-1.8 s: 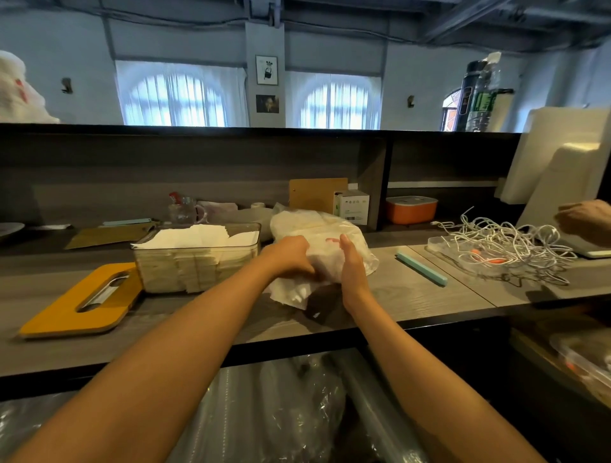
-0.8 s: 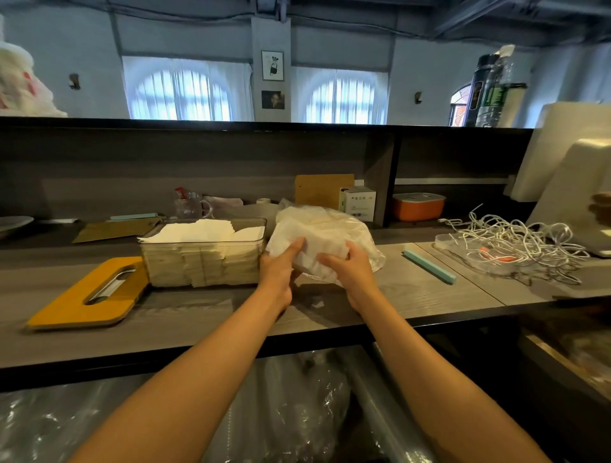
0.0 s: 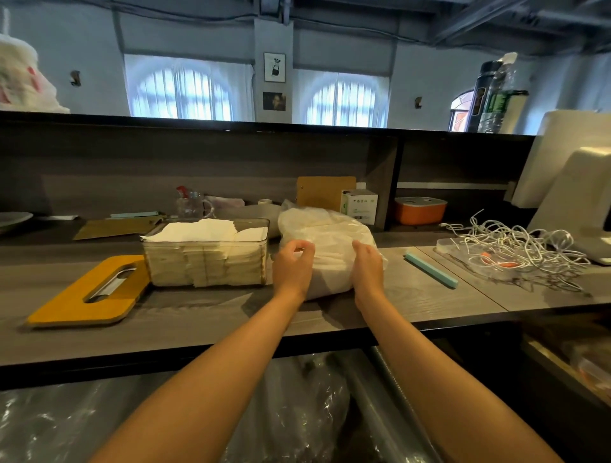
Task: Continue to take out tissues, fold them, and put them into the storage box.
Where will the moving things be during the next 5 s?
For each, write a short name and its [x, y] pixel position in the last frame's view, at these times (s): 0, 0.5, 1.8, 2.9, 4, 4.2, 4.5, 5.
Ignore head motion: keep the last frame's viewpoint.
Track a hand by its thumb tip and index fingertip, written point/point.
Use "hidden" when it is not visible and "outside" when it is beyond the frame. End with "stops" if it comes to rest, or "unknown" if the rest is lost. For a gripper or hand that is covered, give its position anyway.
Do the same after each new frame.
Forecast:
stack of white tissues: [329, 272] [327, 273] [325, 277] [333, 251] [338, 271] [325, 247] [311, 254] [314, 271]
left hand: [309, 241]/[313, 245] [297, 242]/[303, 238] [303, 246]/[308, 247] [311, 217]/[308, 242] [342, 246]/[338, 256] [315, 232]/[314, 240] [306, 233]/[303, 234] [299, 245]/[289, 240]
right hand: [355, 240]/[346, 247] [341, 235]/[337, 234] [335, 248]/[328, 249] [343, 250]/[348, 236] [356, 229]/[344, 234] [344, 235]/[338, 235] [313, 268]/[315, 245] [319, 251]/[339, 234]

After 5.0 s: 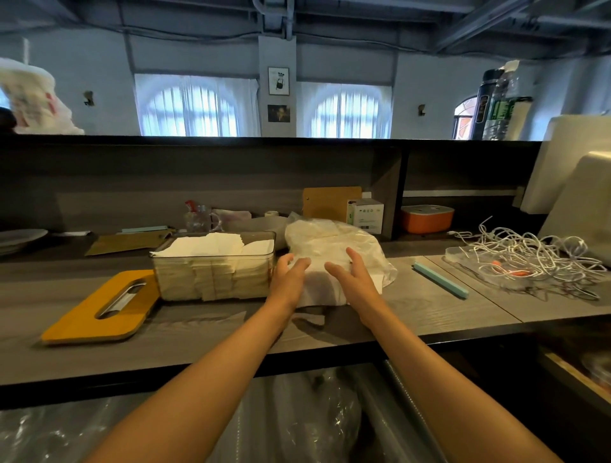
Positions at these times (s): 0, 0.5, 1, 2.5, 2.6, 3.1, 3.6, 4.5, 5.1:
stack of white tissues: [322, 284] [325, 283] [328, 287] [340, 276] [337, 271] [324, 262] [329, 274] [331, 287] [333, 291]
left hand: [306, 257]/[295, 252] [304, 249]/[309, 251] [297, 255]/[297, 247] [347, 267]/[344, 268] [343, 257]/[336, 263] [313, 246]/[312, 251] [320, 248]/[314, 248] [306, 252]/[309, 249] [313, 256]/[322, 280]
right hand: [326, 263]/[346, 246] [327, 254]/[333, 246] [342, 252]/[340, 254] [340, 249]/[341, 247] [339, 243]/[338, 249] [332, 245]/[325, 251] [332, 279]/[332, 254] [343, 254]/[344, 251] [348, 253]/[339, 273]

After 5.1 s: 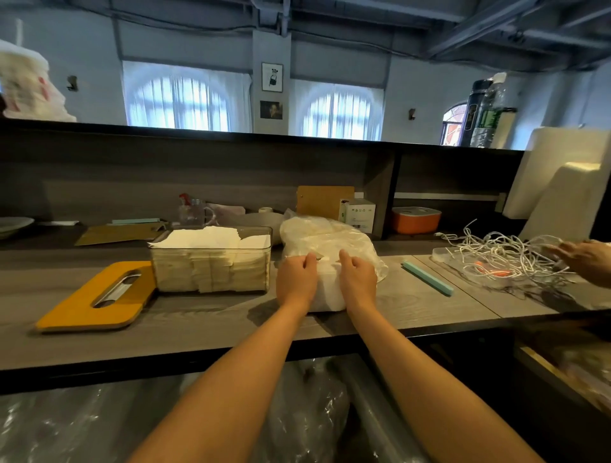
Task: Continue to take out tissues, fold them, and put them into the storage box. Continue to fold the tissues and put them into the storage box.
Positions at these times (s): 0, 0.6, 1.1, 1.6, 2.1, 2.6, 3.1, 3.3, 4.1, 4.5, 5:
stack of white tissues: [327, 285] [278, 230] [240, 212] [235, 235] [238, 239] [253, 234] stops
loose bunch of white tissues: hidden hidden hidden hidden hidden [334, 274] [334, 274] [334, 274] [327, 273] [338, 257] [339, 226]
left hand: [309, 251]/[317, 275] [266, 204]/[264, 231] [238, 202]/[234, 212] [217, 199]/[217, 223] [219, 185]/[230, 213] [241, 168]/[255, 192] [276, 175]/[282, 198] [317, 198]/[327, 216] [309, 229]/[326, 243] [306, 231]/[317, 242] [297, 228]/[315, 240]
right hand: [343, 250]/[333, 269] [287, 227]/[300, 204] [243, 200]/[251, 209] [244, 228]/[256, 223] [237, 218]/[238, 219] [278, 194]/[268, 214] [338, 201]/[316, 215] [360, 227]/[348, 238] [321, 266]/[339, 262] [337, 246]/[344, 248] [344, 203]/[340, 211]

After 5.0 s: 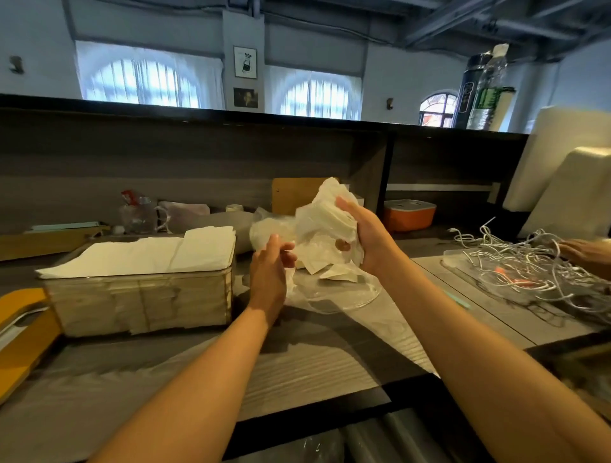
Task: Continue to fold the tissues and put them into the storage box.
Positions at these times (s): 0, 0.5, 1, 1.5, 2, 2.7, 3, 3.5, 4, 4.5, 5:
loose bunch of white tissues: [325, 229] [315, 262] [311, 268] [321, 259] [325, 261] [334, 264] [316, 249] [323, 253] [321, 251] [326, 254] [328, 250]
left hand: [270, 234]/[294, 248] [303, 235]/[313, 244] [314, 260]/[310, 257] [311, 253]/[321, 250] [335, 272]/[324, 259] [336, 270]/[334, 266] [299, 245]/[302, 250] [311, 246]/[321, 243] [294, 243]/[304, 248] [333, 273]/[323, 258] [326, 257]/[321, 249]
right hand: [331, 200]/[325, 210] [316, 245]/[315, 251] [321, 244]/[315, 243] [337, 217]/[332, 212] [332, 236]/[337, 224] [363, 231]/[356, 230] [342, 224]/[339, 220] [337, 236]/[325, 238] [350, 217]/[345, 213] [326, 239]/[335, 224] [334, 231]/[335, 227]

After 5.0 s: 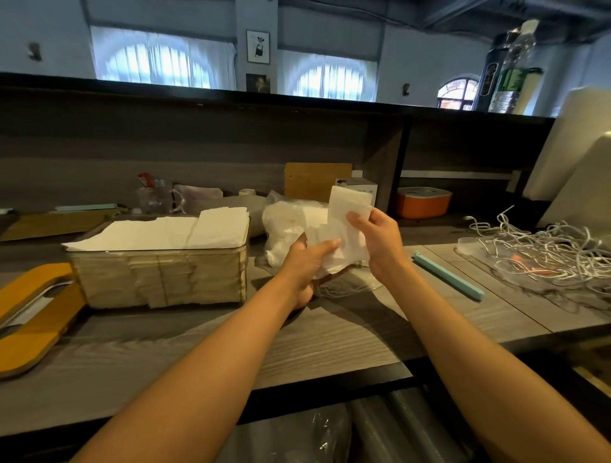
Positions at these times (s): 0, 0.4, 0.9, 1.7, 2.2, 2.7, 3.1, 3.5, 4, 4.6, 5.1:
loose bunch of white tissues: [341, 234] [347, 242] [353, 251] [336, 242] [344, 241] [338, 237] [330, 242] [328, 240] [338, 240] [346, 239] [338, 247]
left hand: [339, 240]/[334, 232] [334, 245]/[339, 245] [357, 258]/[347, 253] [312, 223]/[337, 237] [339, 245]/[347, 239] [304, 220]/[334, 230] [305, 213]/[337, 222] [284, 216]/[323, 223] [321, 223]/[341, 237] [314, 236]/[318, 233] [318, 241]/[328, 245]
right hand: [347, 214]/[348, 210] [372, 212]/[369, 211] [373, 212]/[371, 208] [343, 211]/[336, 217] [346, 216]/[345, 214] [352, 207]/[349, 203] [324, 228]/[326, 225] [333, 226]/[332, 218] [346, 221]/[338, 219] [373, 202]/[362, 207] [339, 224]/[335, 216]

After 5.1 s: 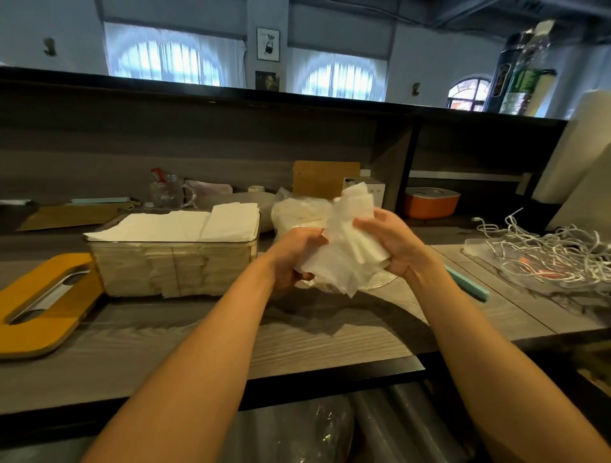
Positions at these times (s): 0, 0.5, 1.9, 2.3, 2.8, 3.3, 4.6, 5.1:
loose bunch of white tissues: [346, 243] [343, 230] [332, 251] [320, 266] [318, 278] [316, 284] [320, 291] [341, 275]
left hand: [326, 238]/[336, 241] [313, 216]/[325, 225] [320, 249]/[308, 226] [300, 243]/[302, 239] [281, 248]/[291, 254] [287, 249]/[298, 261] [295, 248]/[301, 282] [333, 271]/[333, 266]
right hand: [347, 221]/[344, 213] [346, 220]/[342, 222] [333, 250]/[345, 235] [330, 268]/[337, 247] [324, 247]/[327, 259] [325, 249]/[322, 262] [339, 243]/[323, 256] [348, 256]/[349, 248]

